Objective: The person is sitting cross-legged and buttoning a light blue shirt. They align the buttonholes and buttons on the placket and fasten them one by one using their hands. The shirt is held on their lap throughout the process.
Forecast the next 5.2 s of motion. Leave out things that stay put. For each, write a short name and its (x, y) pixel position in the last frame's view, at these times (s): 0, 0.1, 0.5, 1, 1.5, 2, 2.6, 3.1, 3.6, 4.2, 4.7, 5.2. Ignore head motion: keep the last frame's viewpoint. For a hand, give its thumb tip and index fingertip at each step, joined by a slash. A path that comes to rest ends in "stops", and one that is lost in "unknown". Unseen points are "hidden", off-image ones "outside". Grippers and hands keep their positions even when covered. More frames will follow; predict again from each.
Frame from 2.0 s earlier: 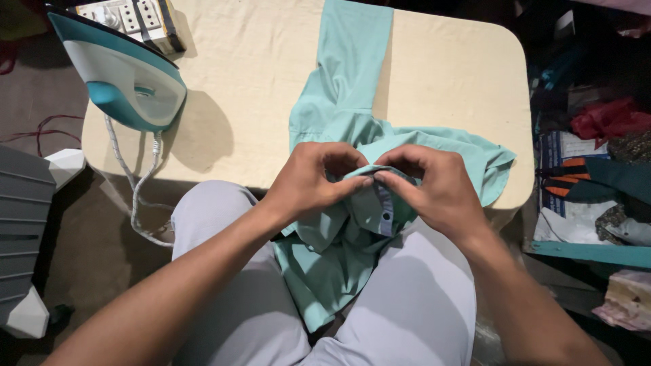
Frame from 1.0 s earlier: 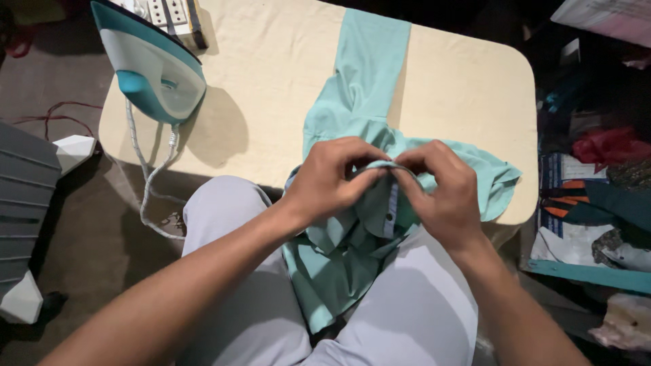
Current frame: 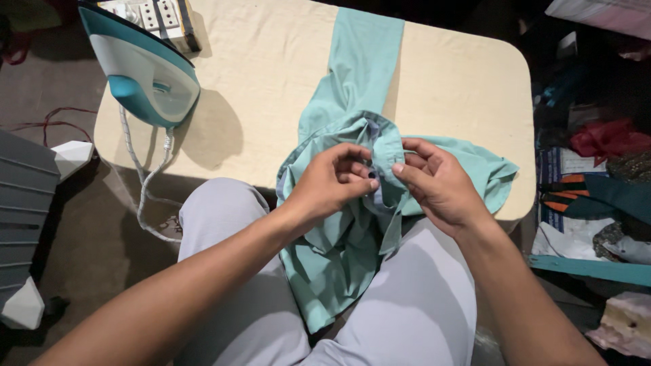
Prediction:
light blue-green button-up shirt: (366, 193) (367, 195) (367, 193) (365, 193) (364, 194) (364, 196) (368, 195) (365, 203) (364, 197) (368, 201) (371, 203) (391, 184)
left hand: (373, 186)/(372, 161) (373, 183)/(370, 158) (369, 172)/(367, 159) (369, 170)/(370, 157) (368, 170)/(370, 159) (367, 173)/(368, 166) (366, 166)/(379, 162) (369, 190)/(393, 161) (373, 170)/(371, 161) (379, 179)/(372, 175) (381, 177)/(390, 160) (366, 215)/(369, 192)
right hand: (397, 168)/(391, 146) (394, 172)/(389, 150) (396, 161)/(402, 152) (385, 171)/(383, 157) (382, 172)/(382, 165) (378, 176)/(380, 163) (381, 171)/(388, 162) (375, 194)/(377, 180) (385, 169)/(385, 155) (393, 172)/(401, 166) (400, 183)/(396, 170) (450, 154)/(453, 150)

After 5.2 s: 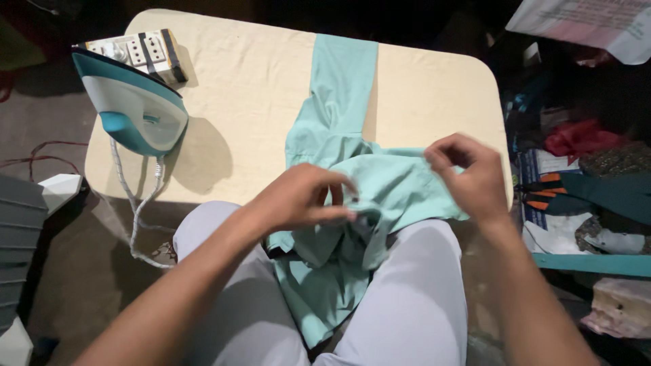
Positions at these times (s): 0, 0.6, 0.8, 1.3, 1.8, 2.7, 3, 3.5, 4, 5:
light blue-green button-up shirt: (371, 188) (357, 192) (357, 194) (349, 183) (365, 173) (389, 206) (388, 215) (383, 201) stops
left hand: (350, 219)/(352, 197) (292, 205)/(293, 178) (296, 191)/(297, 175) (237, 119)/(236, 105) (254, 134)/(250, 124) (319, 223)/(324, 195) (331, 243)/(352, 225) (292, 217)/(311, 198) (322, 213)/(316, 209) (310, 158)/(318, 138)
right hand: (423, 157)/(426, 153) (408, 202)/(413, 180) (392, 205)/(397, 186) (449, 198)/(469, 153) (546, 137)/(556, 124) (454, 226)/(454, 209) (425, 184)/(428, 175) (419, 168)/(427, 152) (472, 173)/(481, 161) (509, 160)/(509, 156)

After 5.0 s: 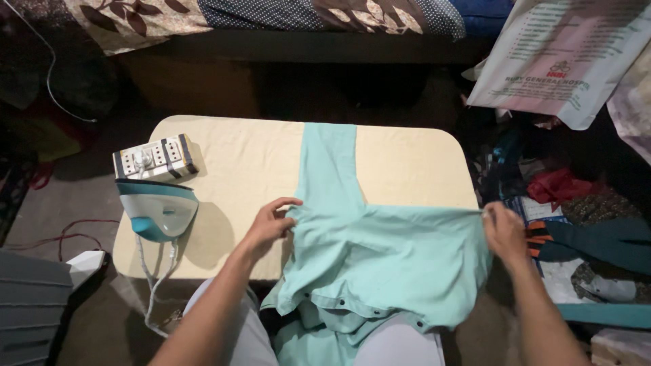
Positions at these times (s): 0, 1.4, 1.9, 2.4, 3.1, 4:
light blue-green button-up shirt: (371, 259) (350, 183) (347, 186) (357, 190) (347, 214) (348, 207)
left hand: (295, 222)/(302, 204) (273, 223)/(261, 207) (255, 194)/(252, 184) (259, 204)/(261, 203) (258, 199)/(237, 182) (305, 173)/(300, 177)
right hand: (485, 213)/(486, 209) (429, 251)/(434, 242) (379, 272)/(382, 267) (365, 286)/(364, 293) (482, 185)/(455, 181) (451, 262)/(453, 252)

